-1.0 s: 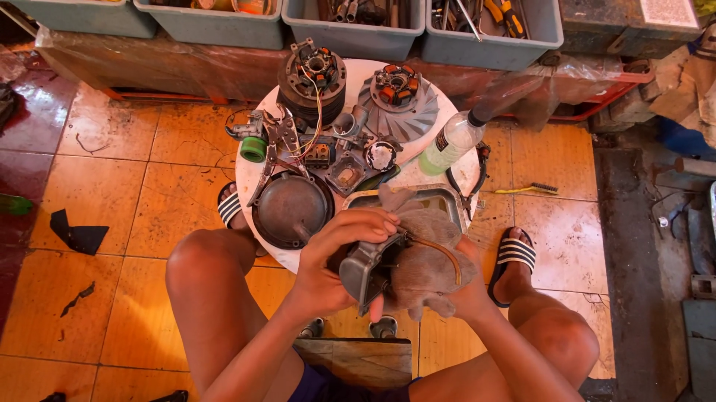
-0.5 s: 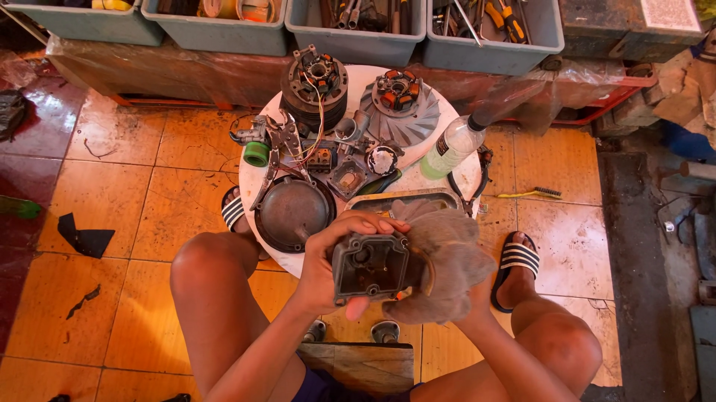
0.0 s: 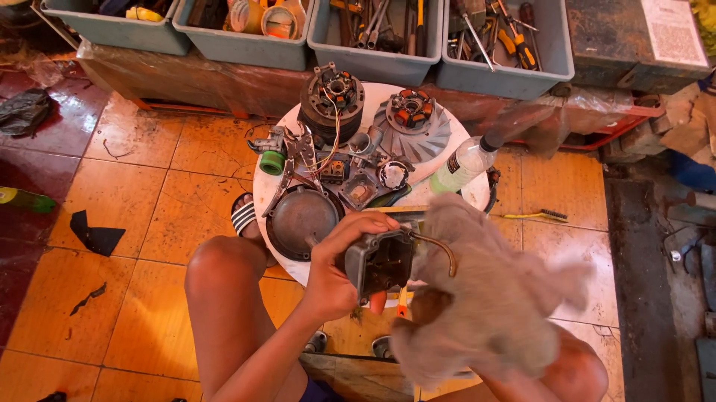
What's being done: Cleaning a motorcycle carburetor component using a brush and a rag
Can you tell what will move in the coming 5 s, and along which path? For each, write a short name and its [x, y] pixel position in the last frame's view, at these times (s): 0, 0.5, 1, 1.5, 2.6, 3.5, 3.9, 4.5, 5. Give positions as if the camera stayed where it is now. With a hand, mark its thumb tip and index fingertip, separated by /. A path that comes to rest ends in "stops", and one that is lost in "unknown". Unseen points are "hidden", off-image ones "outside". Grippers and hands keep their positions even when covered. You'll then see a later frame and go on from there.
gray metal carburetor float bowl with hose: [379, 264] [376, 262] [384, 272] [404, 292] [417, 297] [387, 282] [397, 288] [406, 289] [407, 286]
gray-brown rag: [487, 296] [488, 291] [444, 265] [432, 248] [428, 258] [429, 253] stops
left hand: [387, 313]/[381, 232] [393, 311]/[377, 230] [411, 285]/[392, 242] [422, 286]/[429, 260] [428, 300]/[440, 271] [409, 328]/[406, 253] [425, 333]/[416, 257] [432, 323]/[422, 263] [429, 323]/[422, 259]
right hand: [423, 245]/[421, 234] [424, 244]/[423, 235] [429, 251]/[429, 245] [435, 259]/[436, 256] [442, 269]/[443, 274] [415, 276]/[416, 283] [408, 268]/[401, 257] [421, 275]/[422, 277] [411, 275]/[415, 283]

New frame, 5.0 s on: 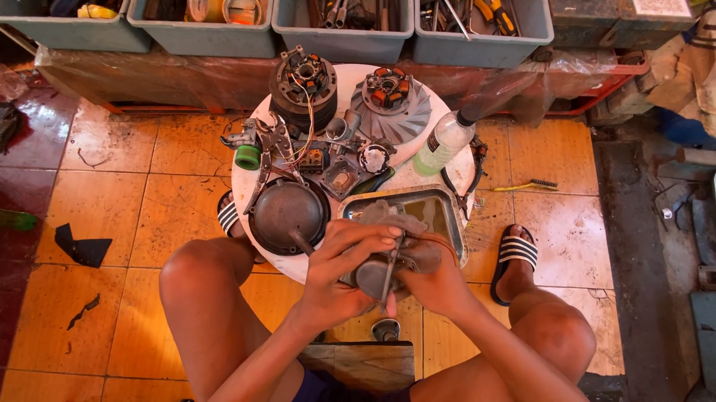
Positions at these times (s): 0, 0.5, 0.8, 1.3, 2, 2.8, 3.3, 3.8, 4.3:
gray metal carburetor float bowl with hose: [377, 275] [366, 279] [350, 267] [358, 252] [452, 221] [393, 213] [410, 207] [472, 203] [480, 231]
gray-brown rag: [403, 234] [414, 247] [437, 234] [414, 239] [390, 248] [402, 209] [397, 216] [435, 218] [436, 220]
left hand: [402, 311]/[391, 245] [389, 317]/[375, 247] [352, 321]/[336, 235] [372, 298]/[357, 214] [366, 230]/[379, 233] [377, 240]/[380, 224] [355, 223]/[371, 213] [257, 216]/[342, 186] [257, 217]/[341, 189]
right hand: [390, 261]/[395, 268] [400, 264]/[395, 287] [410, 271]/[402, 282] [386, 281]/[377, 273] [474, 213]/[446, 187] [387, 226]/[398, 184] [409, 223]/[427, 181] [507, 222]/[510, 189] [522, 246]/[504, 189]

